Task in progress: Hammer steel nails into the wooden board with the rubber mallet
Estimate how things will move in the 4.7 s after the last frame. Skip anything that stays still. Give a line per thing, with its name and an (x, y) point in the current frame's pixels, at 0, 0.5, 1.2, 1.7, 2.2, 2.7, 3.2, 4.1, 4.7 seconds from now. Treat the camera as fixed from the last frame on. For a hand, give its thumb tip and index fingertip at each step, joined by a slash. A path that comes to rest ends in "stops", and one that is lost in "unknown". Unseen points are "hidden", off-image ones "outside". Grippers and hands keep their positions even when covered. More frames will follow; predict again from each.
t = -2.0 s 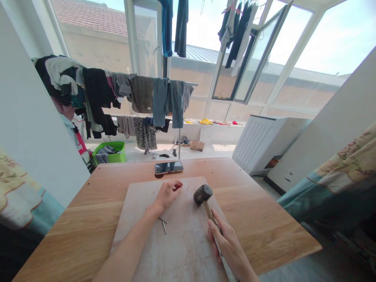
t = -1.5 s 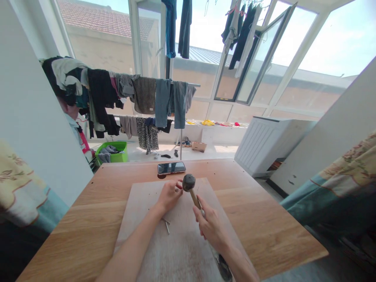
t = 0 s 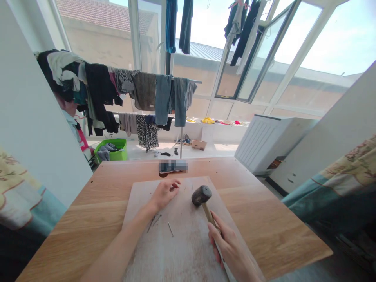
rubber mallet: (206, 208) (199, 197) (197, 211) (198, 209) (198, 210) (186, 194) (189, 209) (191, 209) (177, 197)
steel nail: (170, 230) (170, 230) (171, 231) (172, 184) (172, 188) stops
steel nail: (157, 219) (157, 219) (157, 219) (157, 219) (157, 219) (157, 219) (157, 219) (164, 187) (164, 189)
left hand: (177, 189)/(180, 187) (177, 189)/(180, 184) (167, 226)/(174, 228) (171, 191)/(177, 186) (170, 191)/(174, 190) (171, 190)/(174, 183) (161, 210)/(161, 206) (163, 188)/(165, 189) (163, 191)/(167, 184)
right hand: (208, 223)/(206, 212) (199, 209)/(196, 198) (200, 226)/(199, 213) (200, 223)/(198, 212) (200, 223)/(198, 212) (186, 206)/(185, 194) (190, 223)/(190, 211) (191, 221)/(191, 211) (177, 208)/(177, 196)

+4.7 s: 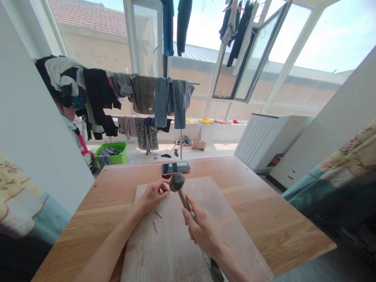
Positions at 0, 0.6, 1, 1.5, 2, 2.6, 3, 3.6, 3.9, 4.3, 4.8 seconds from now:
rubber mallet: (183, 197) (186, 215) (189, 214) (190, 213) (191, 213) (188, 206) (174, 202) (187, 216) (188, 215) (186, 215) (168, 201)
steel nail: (159, 214) (159, 215) (157, 205) (158, 203) (161, 193) (162, 190) (161, 192) stops
steel nail: (156, 226) (156, 226) (156, 226) (156, 226) (156, 226) (156, 226) (156, 226) (155, 200) (155, 191) stops
left hand: (168, 192)/(171, 186) (157, 211)/(159, 208) (153, 211)/(156, 209) (152, 205)/(153, 207) (157, 195)/(160, 198) (162, 193)/(165, 188) (161, 194)/(163, 191) (153, 222)/(163, 221) (157, 195)/(157, 195) (156, 194)/(158, 192) (155, 195)/(158, 191)
right hand: (183, 209)/(182, 197) (190, 230)/(189, 216) (192, 228)/(191, 215) (192, 228)/(191, 215) (192, 228)/(190, 216) (188, 219)/(185, 207) (176, 213)/(173, 201) (188, 229)/(184, 217) (188, 229)/(185, 217) (188, 229)/(185, 216) (168, 212)/(166, 199)

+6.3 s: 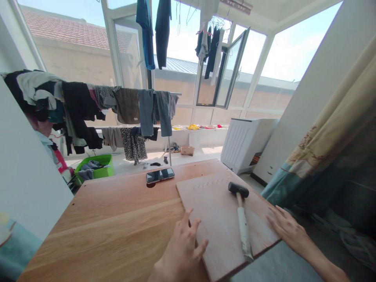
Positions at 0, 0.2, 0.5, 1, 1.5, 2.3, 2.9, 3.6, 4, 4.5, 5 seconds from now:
rubber mallet: (240, 204) (240, 204) (240, 204) (240, 204) (240, 204) (240, 204) (240, 204) (240, 204) (240, 204) (240, 204) (191, 232)
pale wooden board: (222, 215) (227, 213) (217, 217) (174, 230) (171, 234) (171, 234) (171, 234) (157, 243) (100, 256) (157, 245) (171, 238)
left hand: (203, 241)/(201, 223) (213, 239)/(213, 219) (199, 240)/(197, 223) (129, 237)/(129, 230) (146, 201)/(147, 202) (158, 200)/(160, 199) (160, 209)/(159, 201) (100, 278)/(101, 260) outside outside/(102, 277) (174, 231)/(176, 234)
right hand: (274, 224)/(262, 218) (283, 224)/(269, 218) (265, 219)/(259, 212) (216, 206)/(212, 204) (186, 190)/(181, 188) (170, 195)/(169, 201) (167, 212)/(163, 209) (207, 226)/(203, 218) (163, 257)/(157, 240) (212, 239)/(208, 232) (188, 246)/(190, 247)

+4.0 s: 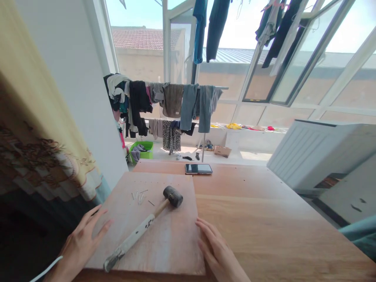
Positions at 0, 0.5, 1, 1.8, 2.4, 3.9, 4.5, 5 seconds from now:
rubber mallet: (159, 210) (159, 210) (235, 233) (261, 225) (261, 225) (253, 214) stops
pale wooden board: (152, 215) (195, 227) (208, 227) stops
left hand: (108, 220)/(107, 212) (153, 244)/(154, 231) (212, 223)/(214, 227) (231, 194)/(232, 194) (230, 195)/(234, 195) (196, 203)/(202, 202) (221, 193)/(225, 191) (220, 195)/(225, 191)
right hand: (201, 240)/(195, 224) (256, 249)/(250, 240) (228, 243)/(229, 244) (263, 244)/(259, 225) (262, 243)/(255, 230) (252, 224)/(246, 216) stops

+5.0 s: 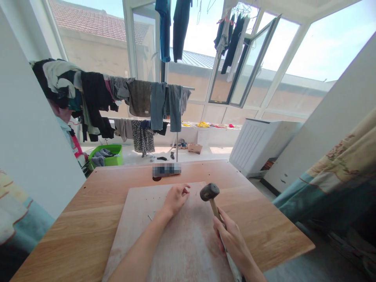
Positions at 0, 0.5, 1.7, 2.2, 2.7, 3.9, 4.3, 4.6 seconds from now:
rubber mallet: (214, 205) hidden (208, 213) (204, 204) (196, 208) (198, 212) (195, 207) (183, 200)
left hand: (187, 195)/(191, 190) (186, 195)/(188, 189) (180, 196)/(181, 196) (180, 195)/(182, 189) (164, 211)/(168, 207) (174, 193)/(174, 194) (172, 195)/(174, 190) (172, 195)/(176, 188)

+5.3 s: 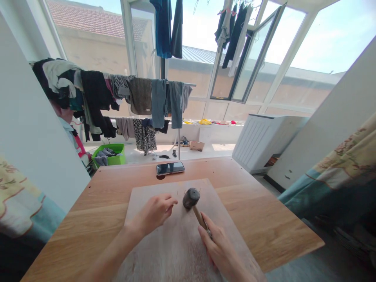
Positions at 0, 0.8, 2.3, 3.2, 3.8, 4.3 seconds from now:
rubber mallet: (197, 212) (200, 211) hidden (188, 212) (181, 201) (179, 213)
left hand: (169, 206)/(175, 209) (171, 192)/(171, 194) (166, 202)/(165, 200) (163, 193)/(164, 193) (163, 196)/(167, 189) (154, 204)/(153, 202)

